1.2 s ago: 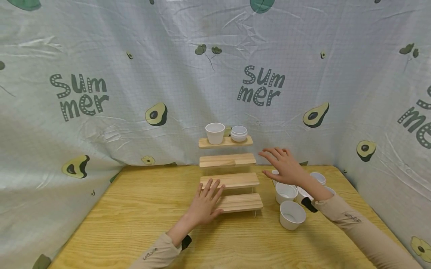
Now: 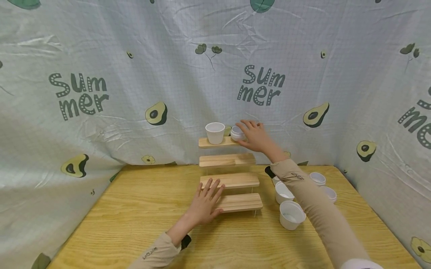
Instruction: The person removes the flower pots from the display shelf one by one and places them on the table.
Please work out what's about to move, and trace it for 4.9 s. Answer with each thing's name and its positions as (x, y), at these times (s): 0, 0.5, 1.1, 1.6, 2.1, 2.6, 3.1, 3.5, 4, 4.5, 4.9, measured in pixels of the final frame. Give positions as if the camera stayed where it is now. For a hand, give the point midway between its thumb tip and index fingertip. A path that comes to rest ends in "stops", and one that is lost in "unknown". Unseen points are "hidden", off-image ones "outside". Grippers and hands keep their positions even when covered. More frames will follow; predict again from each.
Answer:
small round white ridged pot: (238, 134) (237, 133) (239, 136) (246, 145) (254, 157) (271, 174) (291, 186) (308, 199) (318, 206) (317, 214) (315, 216)
right hand: (233, 132) (231, 133) (232, 136) (238, 146) (244, 159) (260, 177) (279, 189) (296, 202) (307, 208) (306, 217) (304, 218)

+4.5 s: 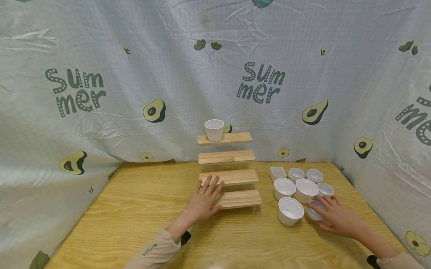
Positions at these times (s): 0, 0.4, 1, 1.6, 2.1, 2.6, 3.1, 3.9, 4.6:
right hand: (305, 214) (303, 216) (303, 217) (295, 189) (274, 174) (255, 165) (242, 152) (217, 129) (209, 126)

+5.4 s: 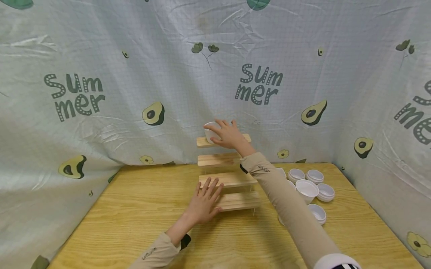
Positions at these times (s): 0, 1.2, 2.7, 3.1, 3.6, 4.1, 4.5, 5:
tall white tapered pot: (213, 132) (226, 137) (263, 178) (283, 190) (306, 201) (320, 203) (330, 204) (338, 209)
right hand: (204, 133) (214, 136) (252, 183) (270, 193) (292, 202) (306, 205) (319, 205) (327, 206)

